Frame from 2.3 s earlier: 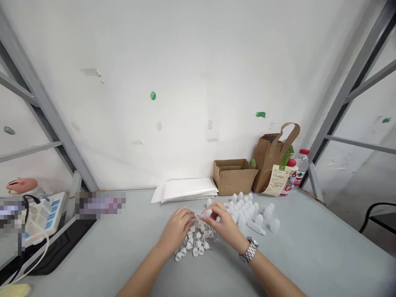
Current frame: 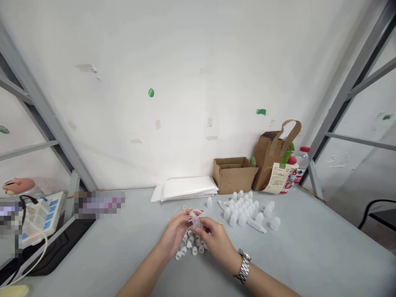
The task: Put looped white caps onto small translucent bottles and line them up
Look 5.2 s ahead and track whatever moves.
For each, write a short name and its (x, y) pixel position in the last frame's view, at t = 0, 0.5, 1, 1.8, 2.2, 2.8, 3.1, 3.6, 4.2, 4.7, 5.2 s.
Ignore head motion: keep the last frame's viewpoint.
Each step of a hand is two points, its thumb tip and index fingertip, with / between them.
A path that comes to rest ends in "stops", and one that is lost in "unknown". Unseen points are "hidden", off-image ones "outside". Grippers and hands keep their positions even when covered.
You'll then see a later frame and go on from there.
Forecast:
right hand: (194, 228)/(193, 228) (194, 226)/(192, 231) (196, 228)/(193, 226) (197, 226)/(194, 233) (196, 229)/(194, 233) (194, 226)/(196, 224) (196, 226)/(196, 227) (202, 225)/(198, 221) (200, 224)/(198, 223) (196, 223)/(197, 225) (194, 224)/(197, 226)

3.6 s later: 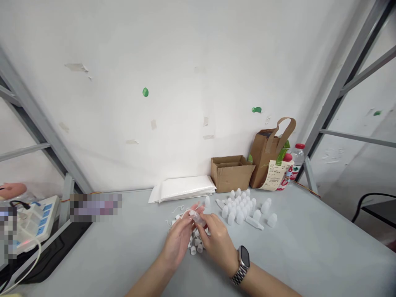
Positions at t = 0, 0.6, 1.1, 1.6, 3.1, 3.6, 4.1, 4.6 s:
small translucent bottle: (199, 219) (199, 219) (197, 218) (195, 218) (193, 218) (196, 219) (195, 219) (204, 205)
white looped cap: (192, 213) (194, 212) (193, 211) (192, 211) (190, 211) (194, 212) (193, 212) (203, 198)
left hand: (192, 217)/(197, 206) (192, 217)/(198, 209) (189, 215)/(198, 208) (188, 214)/(196, 208) (195, 216)/(191, 204) (194, 216)/(199, 208) (190, 214)/(197, 210) (192, 225)/(188, 223)
right hand: (200, 224)/(196, 221) (198, 224)/(196, 222) (194, 223)/(195, 225) (191, 224)/(195, 225) (192, 226)/(188, 221) (192, 227)/(198, 226) (192, 227)/(197, 227) (201, 212)/(204, 213)

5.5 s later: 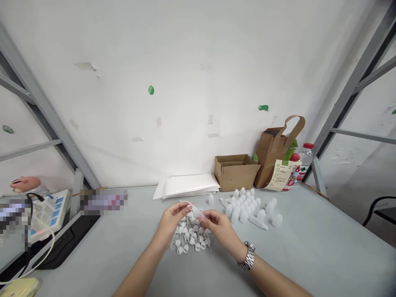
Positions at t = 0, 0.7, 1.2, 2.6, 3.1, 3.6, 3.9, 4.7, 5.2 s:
left hand: (192, 207)/(192, 206) (192, 209)/(193, 207) (192, 207)/(193, 205) (195, 213)/(195, 202) (195, 211)/(195, 211) (193, 209)/(194, 208) (193, 208)/(194, 209) (185, 200)/(193, 201) (180, 203)/(185, 193)
right hand: (199, 217)/(197, 220) (198, 221)/(199, 224) (200, 215)/(197, 219) (207, 207)/(199, 227) (201, 216)/(200, 226) (200, 216)/(201, 225) (199, 215)/(198, 225) (205, 213)/(198, 222) (198, 220)/(199, 223)

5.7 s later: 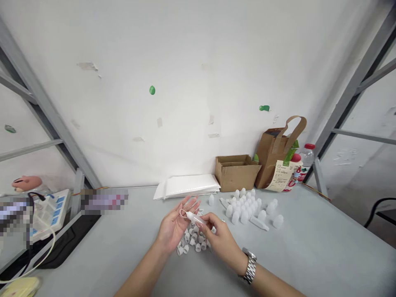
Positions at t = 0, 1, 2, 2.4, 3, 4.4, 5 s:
small translucent bottle: (197, 219) (199, 217) (158, 203) stops
white looped cap: (189, 214) (192, 211) (158, 200) stops
small translucent bottle: (212, 200) (212, 200) (212, 200) (211, 201) (191, 251) (190, 252) (201, 219)
left hand: (184, 206)/(190, 196) (185, 201)/(192, 201) (163, 201)/(163, 200) (161, 201)/(159, 198) (185, 210)/(184, 206) (189, 215)/(187, 215) (183, 209)/(185, 200)
right hand: (198, 222)/(198, 226) (201, 220)/(199, 223) (218, 201)/(218, 198) (212, 201)/(210, 197) (193, 255)/(190, 246) (190, 262)/(183, 248) (198, 221)/(196, 217)

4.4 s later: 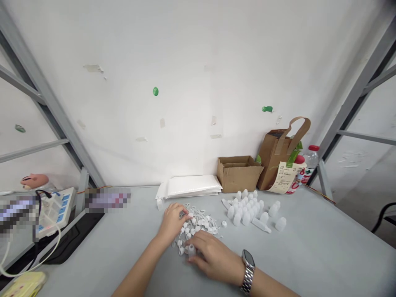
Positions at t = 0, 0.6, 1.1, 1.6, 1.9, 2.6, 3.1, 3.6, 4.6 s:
small translucent bottle: (191, 252) (203, 219) (203, 217) (203, 217) (202, 219) (202, 217) (205, 219) (204, 220) (202, 221)
white looped cap: (189, 215) (185, 210) (195, 214) (198, 214) (197, 214) (200, 209) (200, 212) stops
left hand: (190, 215)/(188, 215) (185, 209)/(187, 200) (194, 214)/(198, 214) (198, 214)/(203, 211) (197, 212)/(200, 210) (196, 213)/(203, 208) (198, 214)/(204, 211) (200, 215)/(206, 211) (201, 214)/(206, 214)
right hand: (191, 262)/(184, 248) (200, 222)/(197, 217) (201, 220)/(202, 225) (203, 221)/(200, 217) (201, 223)/(197, 217) (198, 221)/(199, 224) (203, 222)/(206, 226) (200, 223)/(205, 227) (196, 225)/(199, 231)

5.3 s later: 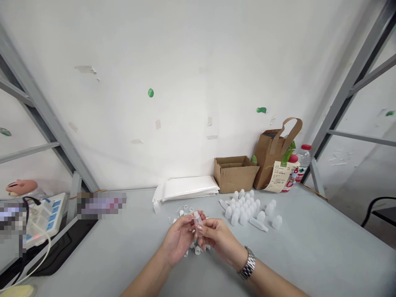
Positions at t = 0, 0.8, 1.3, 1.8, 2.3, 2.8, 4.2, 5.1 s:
right hand: (198, 226)/(198, 237) (195, 229)/(193, 231) (195, 231)/(197, 228) (194, 228)/(198, 226) (197, 227)/(202, 226) (199, 230)/(203, 230) (200, 227)/(204, 230) (198, 227)/(207, 228)

